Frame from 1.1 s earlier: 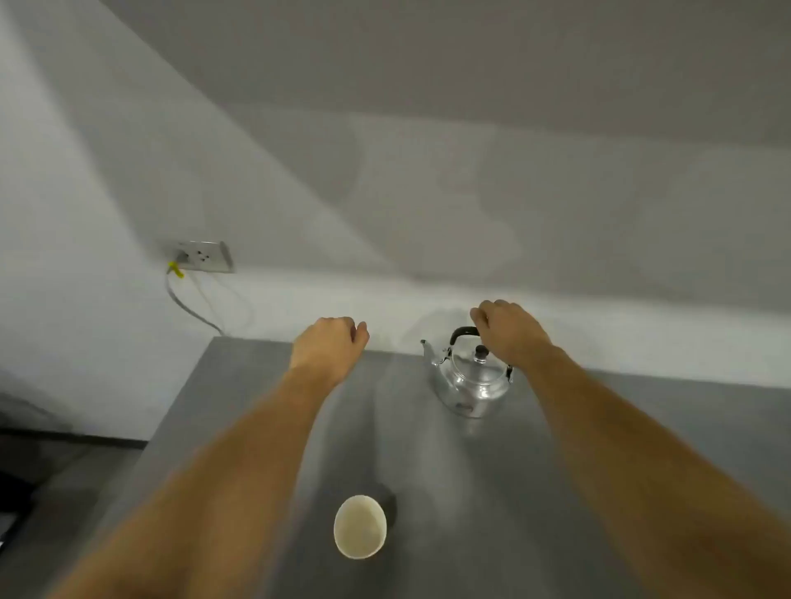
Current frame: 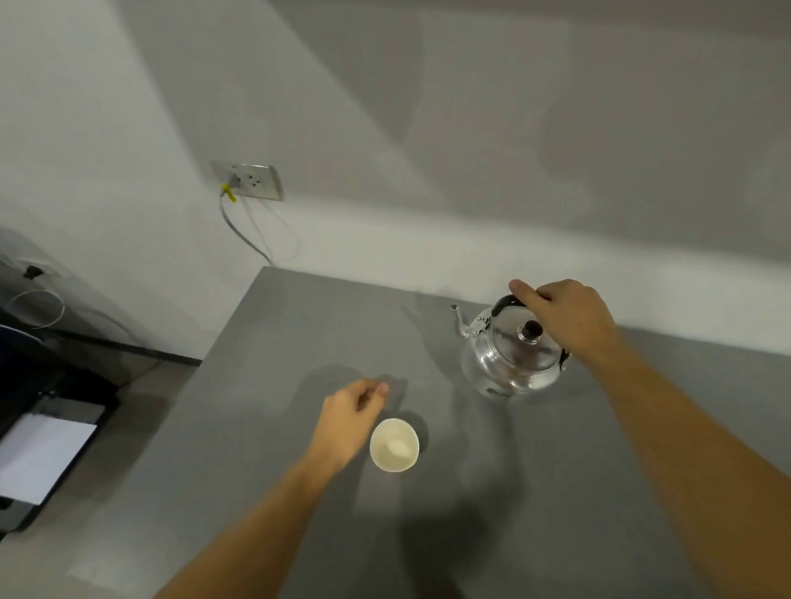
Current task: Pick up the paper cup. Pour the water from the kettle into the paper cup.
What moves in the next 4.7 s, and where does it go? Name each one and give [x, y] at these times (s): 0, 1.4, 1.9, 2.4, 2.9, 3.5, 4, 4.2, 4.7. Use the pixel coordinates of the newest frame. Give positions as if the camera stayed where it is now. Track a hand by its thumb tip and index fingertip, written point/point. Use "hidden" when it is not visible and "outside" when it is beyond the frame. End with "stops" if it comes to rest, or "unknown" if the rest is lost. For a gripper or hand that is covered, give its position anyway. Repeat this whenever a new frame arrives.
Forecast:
silver metal kettle with black handle: [513, 352] [486, 468] [487, 465] [492, 457] [494, 455] stops
left hand: [382, 388]/[382, 402] [415, 474]/[397, 435] stops
right hand: [514, 281]/[552, 323] [419, 406]/[480, 427] [406, 401]/[455, 418] [402, 400]/[439, 411] [401, 399]/[436, 412] [398, 401]/[431, 411] stops

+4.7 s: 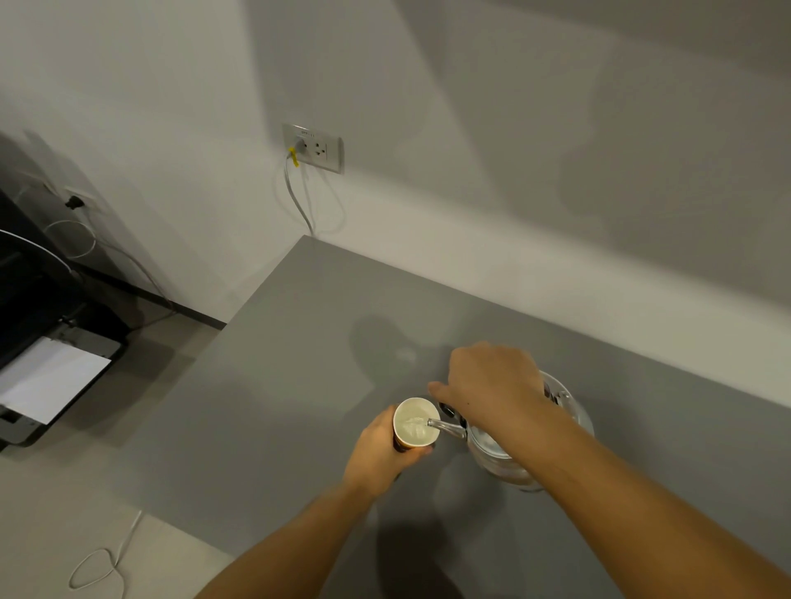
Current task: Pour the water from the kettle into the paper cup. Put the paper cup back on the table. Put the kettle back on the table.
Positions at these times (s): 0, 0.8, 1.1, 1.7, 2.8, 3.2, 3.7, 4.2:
silver metal kettle with black handle: [526, 436] [526, 436] [522, 442] [528, 472] [583, 465] [587, 370] [573, 332] [573, 331]
left hand: [434, 448]/[418, 415] [434, 447]/[418, 415] [434, 448]/[417, 416] [437, 454]/[423, 416] [474, 455]/[459, 481] [510, 382]/[494, 403] [507, 327]/[497, 343] [506, 324]/[496, 341]
right hand: [439, 374]/[468, 388] [438, 373]/[467, 387] [444, 375]/[478, 391] [504, 403]/[552, 449] [571, 388]/[631, 432] [581, 308]/[628, 342] [565, 280]/[600, 302] [570, 275]/[594, 299]

